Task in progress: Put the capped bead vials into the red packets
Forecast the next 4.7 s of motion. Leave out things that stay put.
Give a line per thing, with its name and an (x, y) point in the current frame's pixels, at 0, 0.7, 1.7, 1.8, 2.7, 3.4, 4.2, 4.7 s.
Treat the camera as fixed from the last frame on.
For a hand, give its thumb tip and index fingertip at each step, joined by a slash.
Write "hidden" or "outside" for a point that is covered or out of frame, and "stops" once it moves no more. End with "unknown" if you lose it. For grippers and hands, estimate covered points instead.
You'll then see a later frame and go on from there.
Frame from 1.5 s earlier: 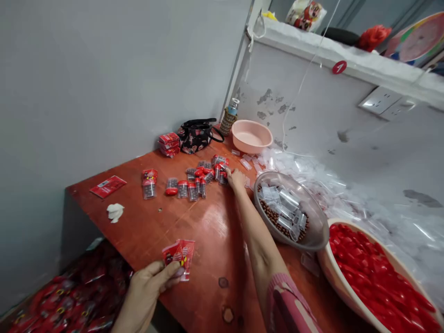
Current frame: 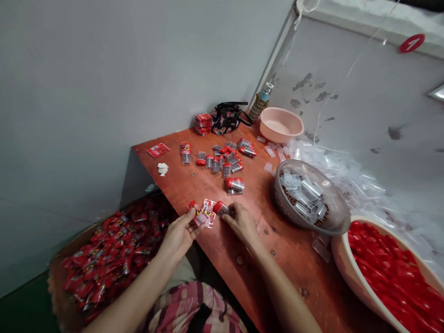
red printed packet: (197, 214) (206, 208) (215, 207) (213, 208) hidden hidden hidden hidden
red-capped bead vial: (222, 209) (213, 225) (218, 218) (217, 218) hidden hidden hidden hidden
red printed packet: (210, 212) hidden hidden hidden (210, 212) (209, 213) (205, 202) (210, 203)
red-capped bead vial: (235, 190) (235, 190) (235, 190) (235, 190) (235, 190) (235, 190) (219, 219) (218, 217)
left hand: (194, 212)/(195, 211) (204, 206)/(206, 207) (221, 215)/(222, 219) (218, 214)/(221, 218) (211, 216)/(211, 206) (211, 213)/(211, 217) (205, 202)/(205, 202) (214, 206)/(215, 206)
right hand: (226, 215)/(229, 212) (220, 231)/(224, 229) (224, 222)/(226, 220) (223, 225)/(224, 218) (222, 219)/(221, 222) (223, 200)/(222, 196) (227, 226)/(223, 221) (227, 225)/(224, 220)

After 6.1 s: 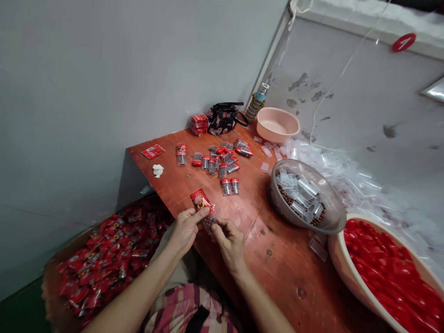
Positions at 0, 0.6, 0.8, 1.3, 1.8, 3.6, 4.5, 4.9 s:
red printed packet: (203, 205) (205, 208) (203, 207) (204, 208) (153, 218) hidden hidden hidden
red-capped bead vial: (209, 218) (210, 223) (208, 220) (207, 222) (160, 223) hidden hidden hidden
red printed packet: hidden hidden hidden hidden (203, 214) (195, 208) (207, 207) (210, 208)
red-capped bead vial: (234, 186) (234, 186) (234, 186) (234, 186) (234, 186) (234, 192) (213, 224) (213, 226)
left hand: (208, 210)/(211, 210) (210, 212)/(212, 216) (208, 212)/(210, 213) (208, 215)/(209, 219) (154, 224)/(165, 223) (192, 206)/(191, 207) (210, 210)/(210, 209) (213, 214)/(214, 217)
right hand: (216, 225)/(214, 222) (217, 224)/(214, 224) (215, 229)/(213, 226) (213, 232)/(212, 220) (200, 224)/(205, 219) (237, 199)/(237, 200) (217, 231)/(219, 232) (216, 231)/(219, 232)

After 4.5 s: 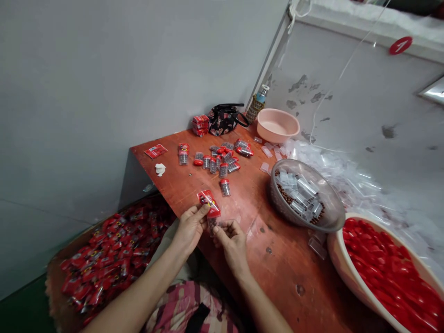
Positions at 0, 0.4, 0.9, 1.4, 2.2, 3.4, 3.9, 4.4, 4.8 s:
red printed packet: (207, 203) (210, 205) (210, 204) (209, 203) (209, 207) (133, 212) hidden hidden hidden
red-capped bead vial: (213, 220) (214, 221) (212, 222) (213, 218) (214, 220) (141, 212) hidden hidden hidden
left hand: (210, 207)/(210, 207) (213, 211)/(215, 214) (212, 209)/(214, 214) (212, 210)/(213, 214) (214, 216)/(216, 219) (151, 219)/(165, 214) (204, 215)/(210, 208) unknown
right hand: (218, 227)/(220, 228) (216, 228)/(219, 228) (217, 223)/(218, 226) (215, 224)/(217, 225) (218, 226)/(219, 227) (210, 219)/(210, 222) (217, 217)/(216, 222) (213, 208)/(215, 201) (226, 188)/(229, 191)

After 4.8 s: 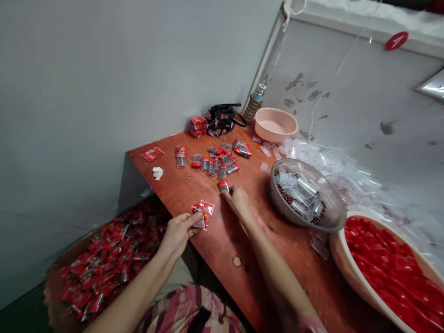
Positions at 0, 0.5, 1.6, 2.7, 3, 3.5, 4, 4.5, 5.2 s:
red printed packet: (200, 216) (198, 207) (208, 206) (150, 211) hidden hidden hidden hidden hidden
red-capped bead vial: (224, 189) (210, 223) (213, 221) (157, 208) hidden hidden hidden hidden hidden
red printed packet: hidden hidden hidden (203, 215) (205, 214) (208, 211) (200, 213) (191, 203) (204, 203)
red-capped bead vial: (222, 171) (222, 171) (222, 171) (222, 171) (222, 171) (222, 171) (223, 171) (208, 217) (208, 218)
left hand: (200, 213)/(199, 219) (198, 204)/(198, 204) (214, 213)/(215, 217) (169, 219)/(177, 213) (207, 219)/(207, 207) (208, 217)/(207, 204) (201, 210)/(201, 216) (190, 202)/(189, 201) (206, 207)/(208, 208)
right hand: (225, 190)/(228, 193) (215, 232)/(218, 231) (217, 227)/(219, 225) (214, 220)/(216, 219) (218, 220)/(217, 224) (215, 206)/(218, 199) (223, 171)/(226, 172) (214, 221)/(214, 214) (212, 227)/(211, 221)

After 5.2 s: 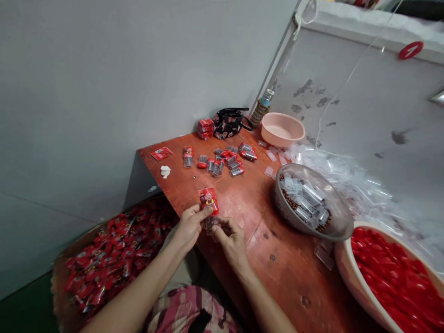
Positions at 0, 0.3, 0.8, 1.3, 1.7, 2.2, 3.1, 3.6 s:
left hand: (211, 207)/(212, 208) (213, 210)/(215, 215) (215, 210)/(216, 214) (215, 211)/(217, 215) (214, 215)/(216, 217) (215, 216)/(218, 217) (211, 212)/(213, 217) (214, 222)/(216, 226)
right hand: (215, 227)/(215, 221) (217, 224)/(215, 222) (219, 224)/(218, 218) (222, 224)/(220, 220) (220, 227)/(218, 223) (220, 229)/(219, 225) (216, 231)/(215, 234) (215, 226)/(217, 226)

